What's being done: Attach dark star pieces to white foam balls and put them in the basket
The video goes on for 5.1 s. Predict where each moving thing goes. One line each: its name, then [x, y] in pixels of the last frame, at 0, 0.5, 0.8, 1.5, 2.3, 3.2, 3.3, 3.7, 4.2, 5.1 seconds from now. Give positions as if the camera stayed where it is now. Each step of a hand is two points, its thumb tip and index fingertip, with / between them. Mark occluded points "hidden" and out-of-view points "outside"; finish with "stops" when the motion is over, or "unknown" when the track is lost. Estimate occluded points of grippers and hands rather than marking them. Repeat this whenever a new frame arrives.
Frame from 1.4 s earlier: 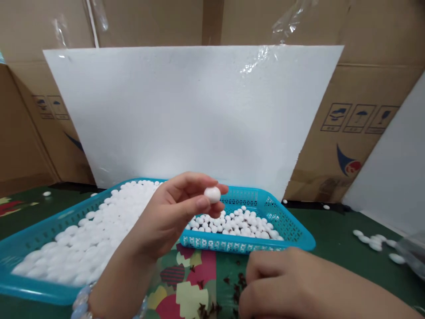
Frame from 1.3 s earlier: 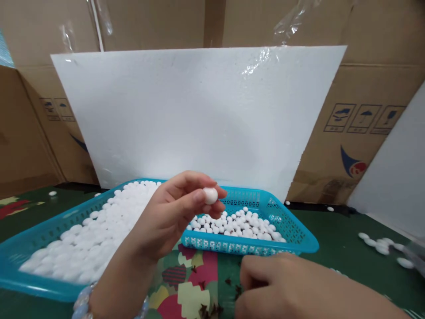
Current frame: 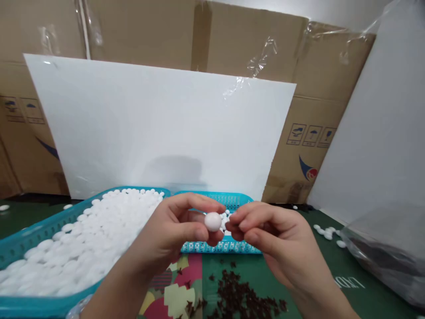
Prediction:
white foam ball: [212, 222] [224, 218] [224, 216] [225, 220] [228, 225] [236, 226] [238, 229] [238, 233] [244, 237] [235, 232]
dark star piece: hidden [233, 225] [236, 221] [236, 228] [238, 229] [245, 230] [247, 232] [247, 236] [245, 232] [242, 226]
left hand: [214, 230]/[215, 213] [228, 216]/[227, 210] [228, 215]/[231, 209] [227, 221]/[230, 214] [229, 226]/[238, 227] [238, 228]/[244, 222] [239, 230]/[245, 229] [237, 234]/[244, 236] [245, 242]/[241, 255] [244, 250]/[243, 218]
right hand: [239, 237]/[248, 230] [236, 232]/[256, 208] [238, 227]/[255, 205] [240, 231]/[257, 209] [236, 234]/[253, 206] [240, 232]/[254, 204] [240, 231]/[254, 205] [240, 233]/[257, 214] [243, 234]/[253, 232] [246, 226]/[246, 236]

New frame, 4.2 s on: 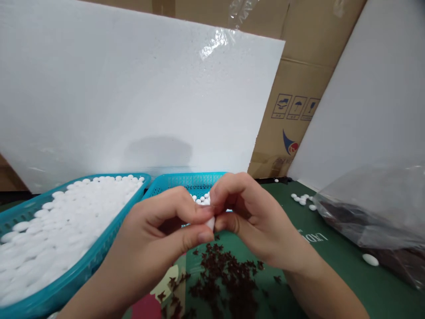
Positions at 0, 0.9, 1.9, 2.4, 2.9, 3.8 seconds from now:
white foam ball: [210, 222] [193, 219] [206, 188] hidden hidden hidden
left hand: [212, 226]/[205, 243] [208, 238]/[201, 202] [143, 175]/[143, 173] [32, 256]/[50, 247] [40, 264]/[49, 262] [36, 251]/[43, 250]
right hand: [211, 217]/[218, 217] [209, 210]/[206, 223] [206, 184]/[200, 190] [215, 201]/[204, 197] [209, 245]/[191, 239] [169, 273]/[157, 256]

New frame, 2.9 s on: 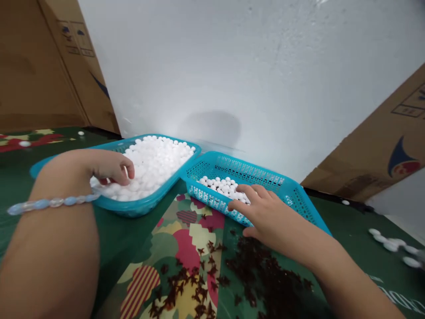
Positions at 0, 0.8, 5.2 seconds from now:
left hand: [129, 179]/[131, 180] [127, 169]/[129, 170] unknown
right hand: [250, 225]/[232, 212] [206, 229]/[198, 211] unknown

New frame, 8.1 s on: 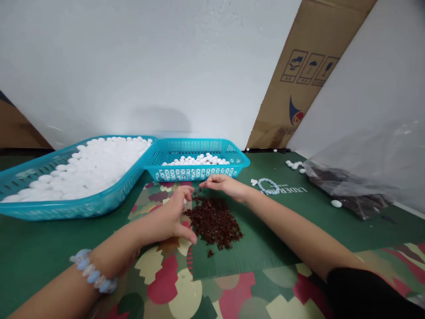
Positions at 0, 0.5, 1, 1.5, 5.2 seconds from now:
white foam ball: hidden [185, 206] [175, 208] [189, 217] hidden
pile of dark star pieces: [213, 222] [216, 225] [218, 228] [219, 228] [223, 236]
left hand: [198, 239]/[192, 202] [195, 233]/[189, 206] [185, 234]/[181, 207] [200, 236]/[196, 221] [123, 259]/[126, 269]
right hand: [203, 186]/[205, 191] [193, 197]/[196, 201] [198, 202]/[201, 203] [194, 205]/[198, 207] unknown

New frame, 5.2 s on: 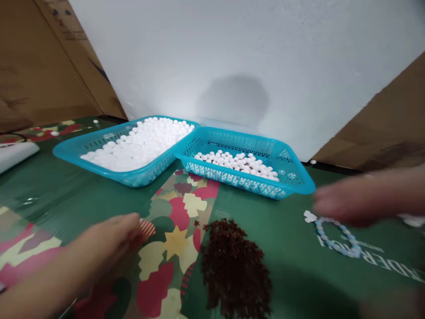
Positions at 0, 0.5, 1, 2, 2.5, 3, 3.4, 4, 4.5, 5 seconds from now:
white foam ball: hidden hidden hidden [228, 101] [230, 104] [237, 108] [239, 106] [240, 106] [242, 105] [246, 106]
dark star piece: hidden hidden hidden [238, 104] [246, 105] [252, 106] [253, 107] [253, 108] [257, 107] [259, 111]
left hand: [136, 233]/[136, 245] [57, 173]/[51, 176] [90, 133]/[87, 140] [230, 109]/[232, 64] [233, 120]/[236, 92] [238, 121]/[246, 97] [243, 117]/[247, 94] [245, 116]/[250, 96] [249, 116]/[254, 97] [252, 118]/[261, 94]

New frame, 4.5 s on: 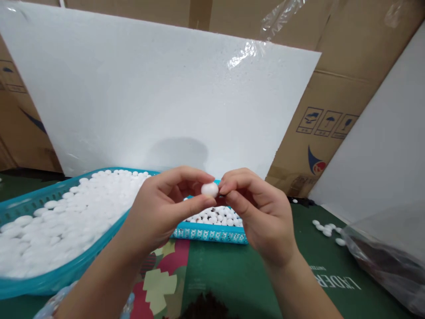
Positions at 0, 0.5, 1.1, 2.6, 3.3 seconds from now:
white foam ball: [209, 190] [212, 191] [213, 194] [199, 187] [213, 198]
dark star piece: [220, 194] [222, 196] [222, 198] [196, 178] hidden
left hand: [215, 196]/[217, 185] [218, 198]/[221, 185] [214, 201]/[226, 196] [201, 181]/[203, 169] [213, 189]/[213, 191]
right hand: [225, 193]/[223, 201] [225, 193]/[224, 203] [223, 196]/[229, 206] [201, 209]/[204, 190] [207, 201]/[208, 193]

